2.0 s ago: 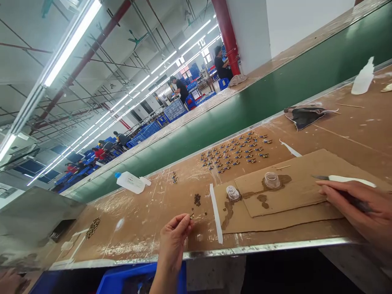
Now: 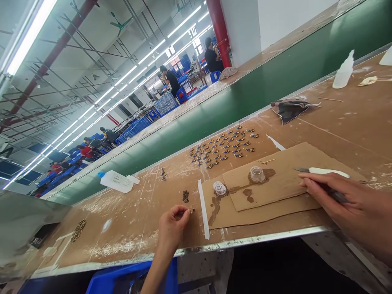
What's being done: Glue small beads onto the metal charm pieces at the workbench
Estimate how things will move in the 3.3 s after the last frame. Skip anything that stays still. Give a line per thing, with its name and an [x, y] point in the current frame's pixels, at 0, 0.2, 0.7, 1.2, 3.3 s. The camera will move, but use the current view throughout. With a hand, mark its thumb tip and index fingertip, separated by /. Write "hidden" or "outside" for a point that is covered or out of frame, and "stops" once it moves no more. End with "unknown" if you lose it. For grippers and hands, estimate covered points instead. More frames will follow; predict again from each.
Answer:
small metal charm: [192, 211] [192, 210] [193, 209] [193, 209] [239, 263]
left hand: [191, 211]/[190, 216] [191, 209]/[190, 213] [192, 208]/[191, 213] [193, 208]/[192, 213] [231, 269]/[238, 274]
right hand: [310, 184]/[302, 176] [312, 183]/[303, 175] [313, 182]/[304, 175] [313, 181]/[304, 174] [251, 264]/[244, 263]

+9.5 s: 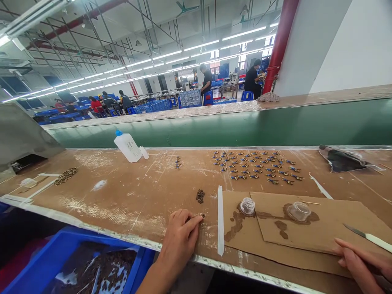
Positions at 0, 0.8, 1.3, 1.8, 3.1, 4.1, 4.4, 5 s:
small metal charm: hidden [176, 166] [175, 165] [189, 173] [323, 198] [330, 202] [326, 208] [203, 215]
left hand: [196, 223]/[204, 219] [175, 167]/[174, 168] [173, 170]/[176, 173] [188, 174]/[188, 175] [325, 195]/[313, 201] [330, 199]/[319, 205] [335, 208]/[313, 209] [207, 213]/[199, 218]

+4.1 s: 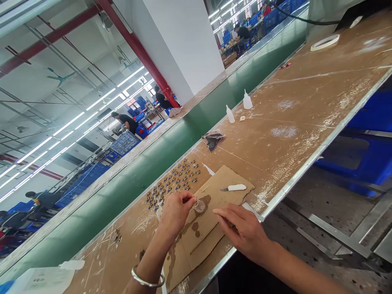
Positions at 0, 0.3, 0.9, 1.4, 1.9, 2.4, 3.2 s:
small metal charm: [198, 199] [187, 215] outside [142, 290] [146, 287] [147, 285] [147, 281]
left hand: [195, 199]/[196, 206] [187, 214]/[186, 220] outside [140, 289]/outside [144, 284]/outside [146, 283]/[146, 293] [147, 282]/[147, 293]
right hand: [222, 217]/[214, 214] [222, 217]/[214, 214] [217, 226]/[214, 219] [217, 224]/[215, 219] [218, 222]/[216, 217] stops

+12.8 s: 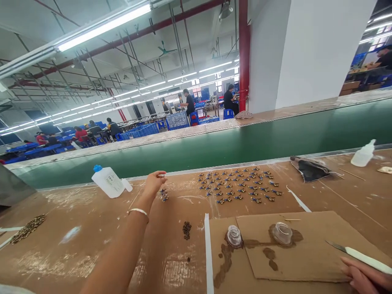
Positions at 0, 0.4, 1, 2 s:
small metal charm: [165, 176] [201, 190] [292, 216] [299, 220]
left hand: [168, 173]/[167, 175] [203, 191]/[197, 188] [304, 217]/[280, 216] [301, 219]/[291, 224]

